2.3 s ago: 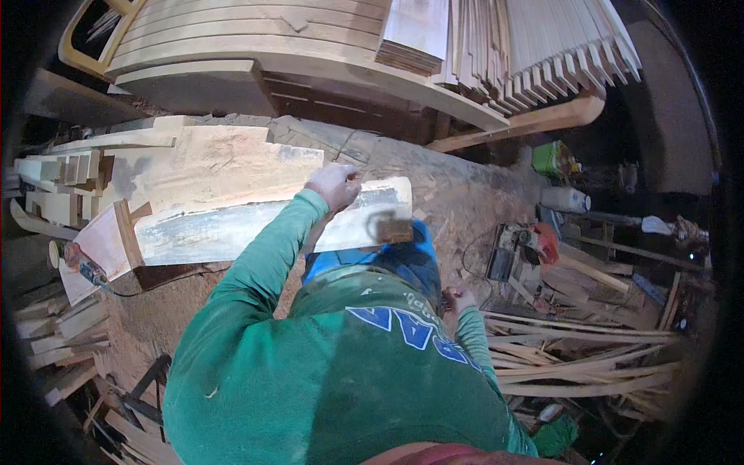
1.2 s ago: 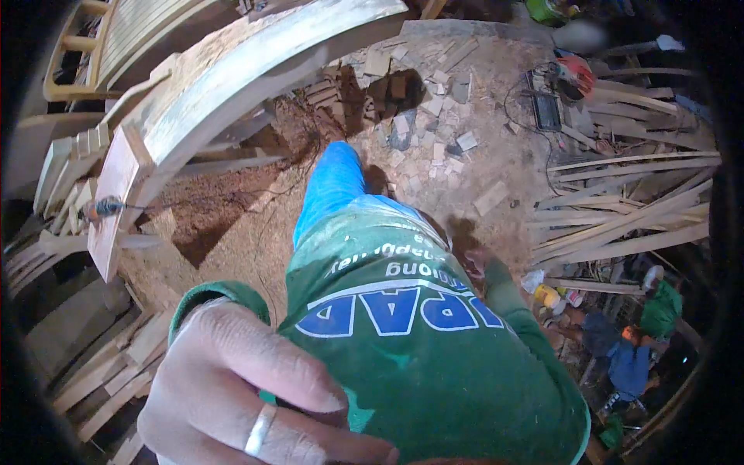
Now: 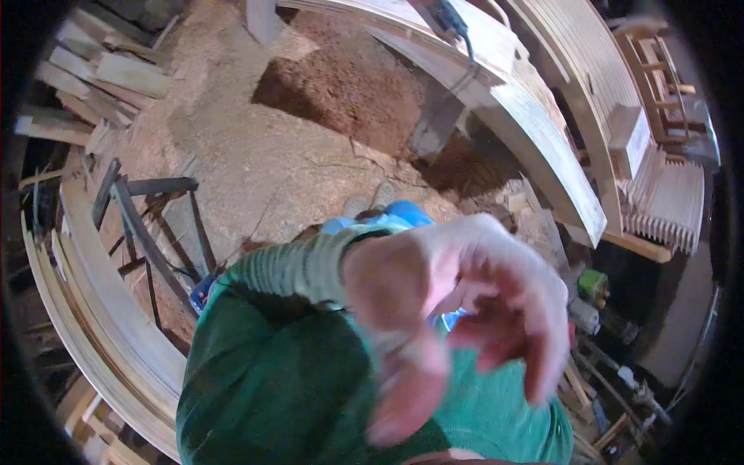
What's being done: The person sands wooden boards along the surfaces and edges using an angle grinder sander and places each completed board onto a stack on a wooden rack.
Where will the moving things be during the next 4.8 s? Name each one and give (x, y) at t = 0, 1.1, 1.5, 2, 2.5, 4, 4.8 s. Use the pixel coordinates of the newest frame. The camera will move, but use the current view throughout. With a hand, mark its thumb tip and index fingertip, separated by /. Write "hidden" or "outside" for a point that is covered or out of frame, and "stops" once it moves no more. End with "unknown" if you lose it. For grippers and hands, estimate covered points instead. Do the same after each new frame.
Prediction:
orange and black angle grinder sander: (442, 16) (442, 16) outside (439, 12) (529, 84) (583, 203) (587, 162)
pale wooden board with an oval knot: (409, 19) (409, 19) (394, 23) (407, 42) (481, 93) (493, 93) (493, 93)
left hand: (388, 439)/(513, 398) (291, 77)/(302, 79) outside outside (428, 22)/(409, 19) (547, 186)/(549, 184) (511, 51)/(502, 30)
right hand: (472, 254)/(473, 255) (500, 57)/(501, 58) (418, 1)/outside (441, 21)/(460, 14) (522, 88)/(539, 87) (598, 193)/(592, 189) (598, 174)/(594, 161)

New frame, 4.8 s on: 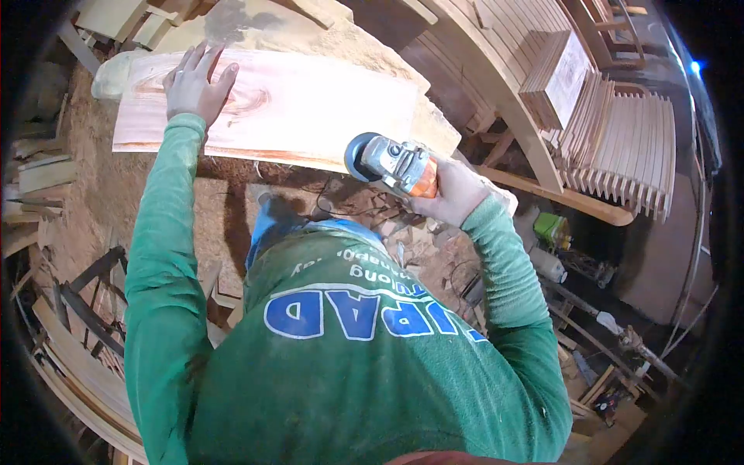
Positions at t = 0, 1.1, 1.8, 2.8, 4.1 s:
orange and black angle grinder sander: (409, 171) (385, 170) (424, 90) (381, 169) (410, 148)
right hand: (415, 201)/(415, 171) (375, 183)/(381, 169) (411, 97)/(425, 115) (365, 188)/(374, 172) (404, 167)/(408, 153)

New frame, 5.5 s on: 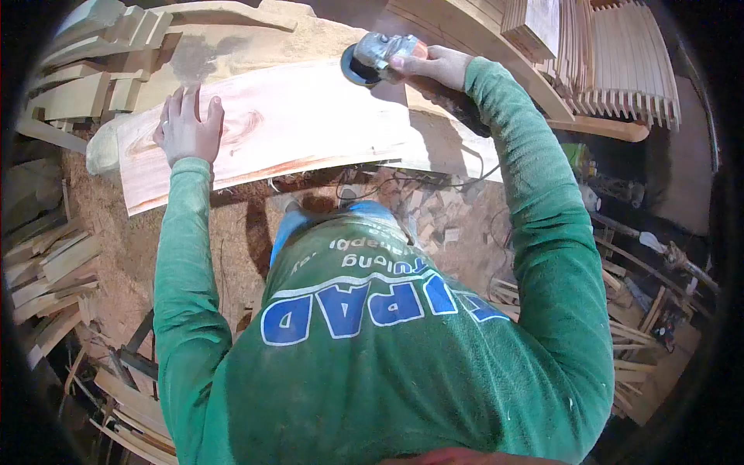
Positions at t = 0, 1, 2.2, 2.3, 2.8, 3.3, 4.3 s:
orange and black angle grinder sander: (396, 56) (422, 118) (412, 64) (412, 93) (412, 59) (420, 88) (522, 151)
pale wooden board with an oval knot: (267, 126) (267, 126) (267, 126) (267, 126) (267, 126) (267, 126) (265, 79)
left hand: (214, 102)/(194, 86) (214, 101)/(193, 85) (335, 181)/(340, 171) (298, 144)/(299, 138) (299, 81)/(285, 64) (323, 122)/(307, 83) (313, 67)/(259, 46)
right hand: (389, 68)/(406, 82) (422, 137)/(434, 136) (404, 76)/(415, 83) (410, 109)/(414, 106) (407, 81)/(418, 87) (426, 108)/(424, 99) (509, 168)/(514, 150)

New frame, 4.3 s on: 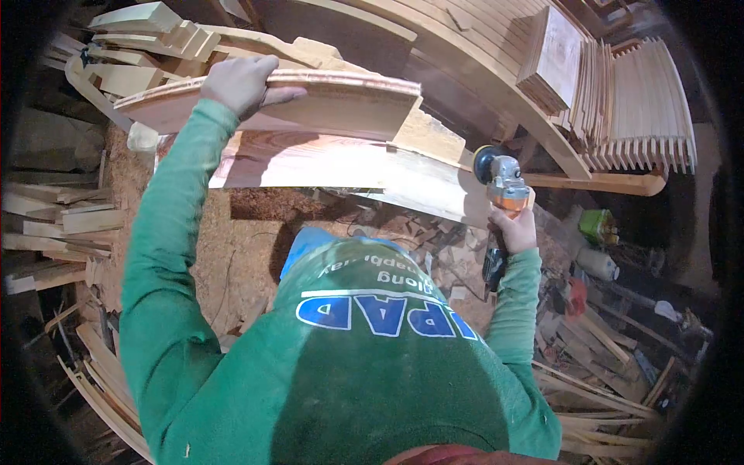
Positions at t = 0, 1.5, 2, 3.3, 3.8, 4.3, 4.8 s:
orange and black angle grinder sander: (507, 194) (387, 183) (402, 144) (396, 135) (396, 148) (375, 178) (389, 121)
pale wooden board with an oval knot: (270, 105) (278, 149) stops
left hand: (298, 97)/(263, 77) (286, 113)/(277, 102) stops
right hand: (490, 210)/(501, 194) (385, 199)/(383, 171) (395, 161)/(410, 157) (388, 145)/(405, 135) (383, 160)/(411, 168) (361, 194)/(380, 189) (373, 126)/(395, 131)

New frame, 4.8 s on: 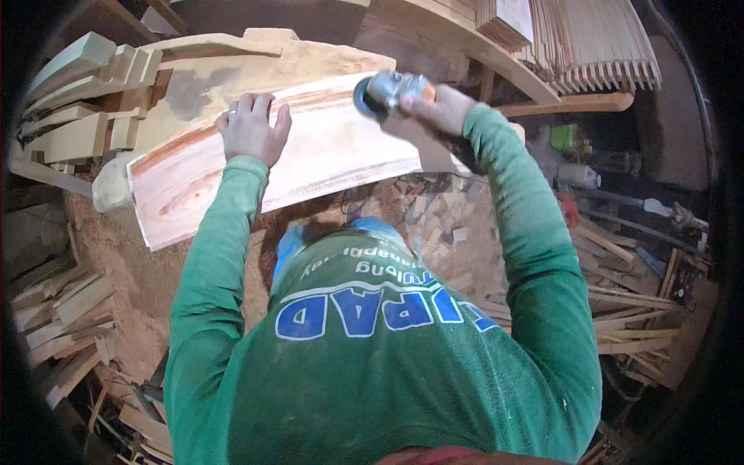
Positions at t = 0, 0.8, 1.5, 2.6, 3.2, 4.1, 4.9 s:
orange and black angle grinder sander: (407, 93) (400, 142) (418, 103) (433, 133) (496, 192) (511, 177) (379, 188)
pale wooden board with an oval knot: (274, 151) (274, 151) (274, 151) (274, 151) (261, 147) (167, 145) (246, 164)
left hand: (282, 110)/(268, 100) (285, 109)/(271, 99) (287, 110)/(272, 101) (298, 115)/(289, 92) (387, 171)/(402, 144) (35, 250)/(53, 229) (205, 147)/(182, 131)
right hand: (399, 102)/(408, 102) (397, 166)/(402, 154) (412, 119)/(419, 121) (439, 152)/(445, 147) (512, 186)/(492, 182) (526, 174)/(503, 164) (382, 213)/(386, 190)

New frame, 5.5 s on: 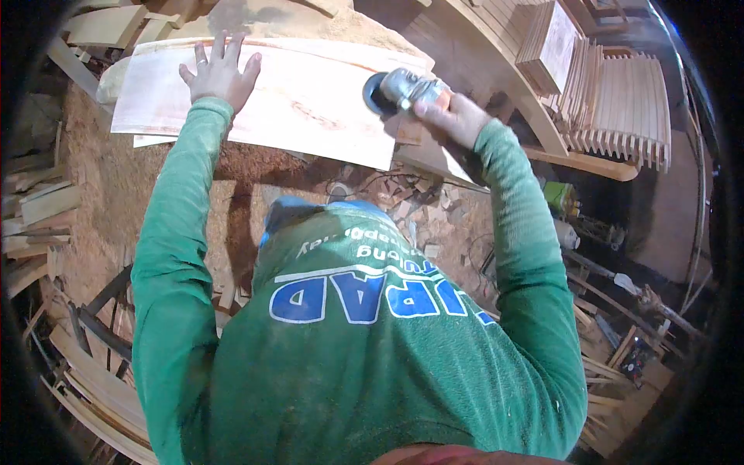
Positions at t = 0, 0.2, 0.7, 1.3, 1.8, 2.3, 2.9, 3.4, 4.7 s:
orange and black angle grinder sander: (421, 94) (401, 146) (401, 156) (409, 157) (421, 102) (375, 146) (411, 75) (422, 77) (453, 83)
left hand: (254, 58)/(236, 35) (256, 56)/(236, 33) (256, 55)/(238, 33) (258, 53)/(240, 32) (270, 52)/(256, 34) (286, 35)/(274, 30) (272, 37)/(267, 39) (272, 37)/(268, 38) (345, 149)/(375, 131)
right hand: (414, 110)/(422, 116) (400, 166)/(404, 120) (401, 180)/(400, 138) (404, 181)/(406, 150) (401, 114)/(403, 113) (351, 164)/(367, 156) (404, 84)/(411, 97) (418, 91)/(421, 102) (455, 81)/(451, 104)

